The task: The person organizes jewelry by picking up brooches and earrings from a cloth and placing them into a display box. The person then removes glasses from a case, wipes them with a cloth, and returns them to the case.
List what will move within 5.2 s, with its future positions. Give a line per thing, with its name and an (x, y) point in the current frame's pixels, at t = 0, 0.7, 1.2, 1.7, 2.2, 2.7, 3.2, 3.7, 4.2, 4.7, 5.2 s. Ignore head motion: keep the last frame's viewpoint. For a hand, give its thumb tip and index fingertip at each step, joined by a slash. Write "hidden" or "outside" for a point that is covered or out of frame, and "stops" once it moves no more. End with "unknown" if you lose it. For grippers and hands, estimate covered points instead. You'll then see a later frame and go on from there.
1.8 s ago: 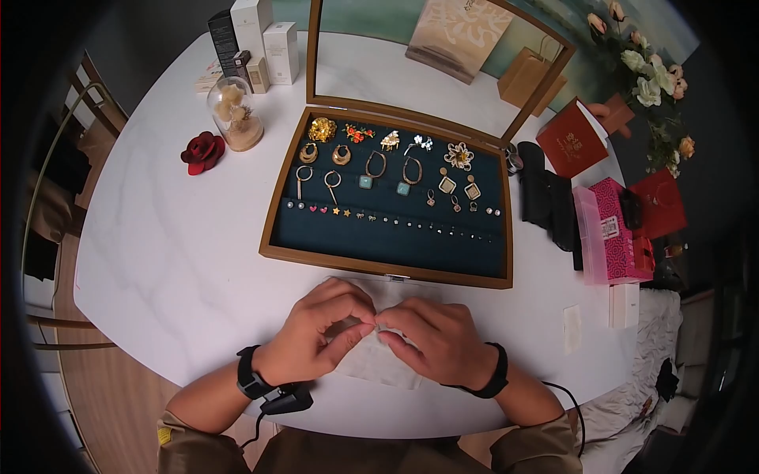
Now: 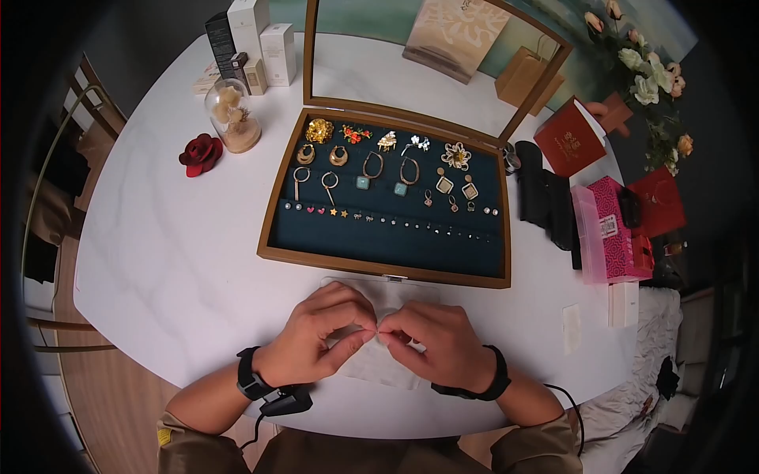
white polishing cloth: (375, 352) (375, 352) (375, 352) (375, 352) (375, 352) (375, 352) (375, 352) (376, 344) (378, 334) (380, 336) (388, 356)
tiny stud earring: (377, 332) (509, 240) (500, 242) (498, 241) hidden hidden hidden hidden hidden hidden hidden
right hand: (386, 337)/(389, 332) (517, 243)/(519, 240) (507, 243)/(510, 241) (507, 241)/(510, 241) (516, 245)/(514, 240) (511, 260)/(503, 247) (506, 260)/(499, 245) (393, 362)/(387, 319) (405, 384)/(400, 327) (418, 389)/(417, 383) (424, 404)/(429, 403)

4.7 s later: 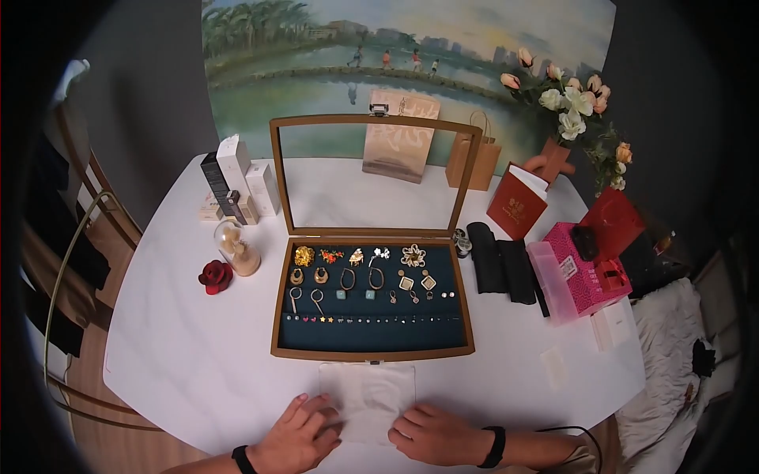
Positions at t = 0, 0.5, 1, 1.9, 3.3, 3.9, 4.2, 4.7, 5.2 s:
white polishing cloth: (368, 403) (376, 416) (372, 383) (373, 395) (358, 415) (377, 413) (376, 415) (393, 419) (391, 415)
left hand: (335, 444)/(335, 429) (341, 456)/(343, 444) (373, 416)/(368, 406) (368, 386)/(364, 382) (347, 383)/(348, 375) (350, 381)/(347, 375) (354, 383)/(349, 378) (400, 440)/(413, 407) (399, 444)/(408, 400)
right hand: (405, 440)/(403, 435) (414, 452)/(417, 451) (379, 424)/(377, 415) (382, 422)/(381, 414) (381, 419)/(379, 408) (554, 312)/(581, 296) (550, 317)/(578, 300) (545, 317)/(572, 302) (542, 314)/(572, 300)

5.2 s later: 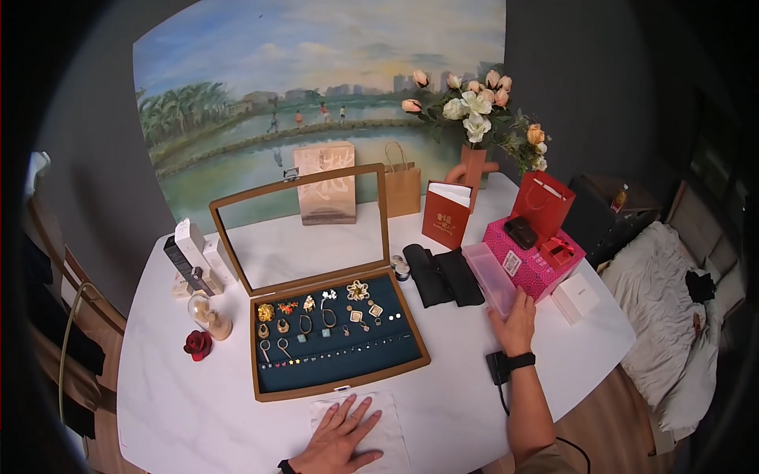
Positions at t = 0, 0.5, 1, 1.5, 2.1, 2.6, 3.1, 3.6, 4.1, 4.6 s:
translucent pink glasses case: (490, 280) (491, 280) (491, 280) (491, 280) (491, 280) (491, 280) (490, 279) (474, 266) (357, 404) (354, 409)
right hand: (493, 310)/(520, 287) (521, 294)/(560, 280) (519, 288)/(549, 270) (519, 294)/(543, 273) (534, 283)/(550, 270) (535, 284)/(554, 271) (491, 306)/(516, 285) (486, 301)/(510, 276) (407, 413)/(388, 379) (398, 422)/(379, 383)

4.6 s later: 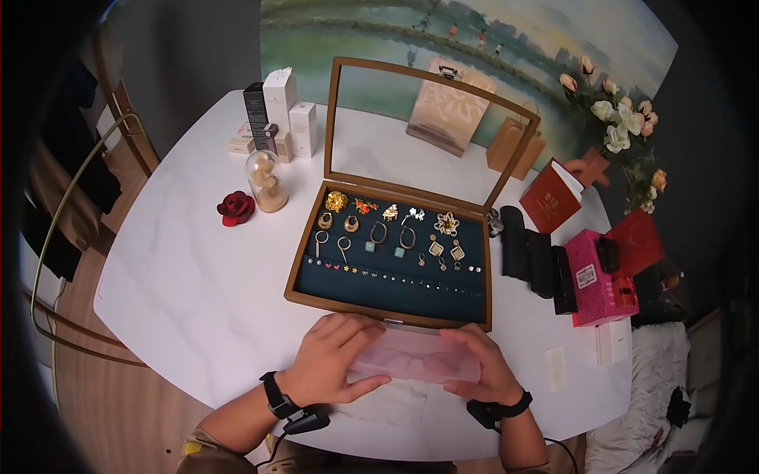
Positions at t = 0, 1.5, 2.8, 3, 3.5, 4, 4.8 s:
translucent pink glasses case: (413, 355) (410, 351) (427, 357) (426, 358) (423, 358) (451, 366) (407, 373)
thin-framed eyeglasses: (413, 359) (407, 356) hidden hidden hidden (434, 360) (391, 360)
left hand: (386, 377)/(382, 331) (381, 368)/(365, 313) (396, 381)/(381, 343) (400, 383)/(402, 346) (409, 379)/(427, 354) (404, 364)/(417, 339) (341, 351)/(343, 345)
right hand: (443, 386)/(443, 335) (434, 378)/(442, 343) (424, 380)/(464, 316) (415, 387)/(451, 331) (416, 385)/(453, 332) (421, 387)/(454, 328) (415, 380)/(428, 329)

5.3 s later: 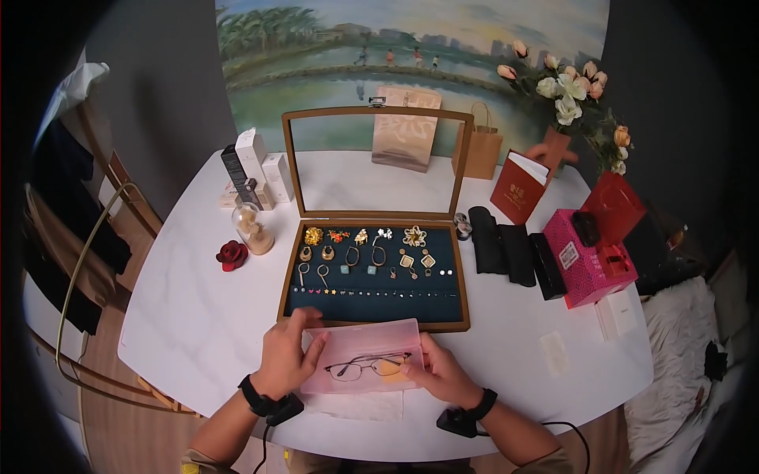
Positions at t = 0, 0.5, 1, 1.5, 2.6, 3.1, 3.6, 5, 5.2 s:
translucent pink glasses case: (362, 359) (370, 370) (369, 371) (349, 367) (221, 326) (228, 329) (228, 329) (226, 322) (224, 323)
thin-framed eyeglasses: (368, 367) (371, 368) (369, 369) (275, 399) (217, 400) (291, 386) (343, 375) (383, 370) (382, 373)
left hand: (325, 337)/(318, 324) (358, 377)/(350, 374) (350, 374)/(346, 376) (266, 417)/(266, 414) (216, 412)/(215, 412) (281, 399)/(278, 400) (336, 383)/(333, 387) (219, 336)/(239, 306) (194, 313)/(206, 282)
right hand: (403, 368)/(400, 343) (402, 365)/(400, 350) (411, 354)/(399, 354) (403, 350)/(396, 359) (242, 347)/(261, 332) (314, 381)/(307, 355) (353, 383)/(341, 380) (378, 379)/(369, 390) (379, 380)/(370, 391)

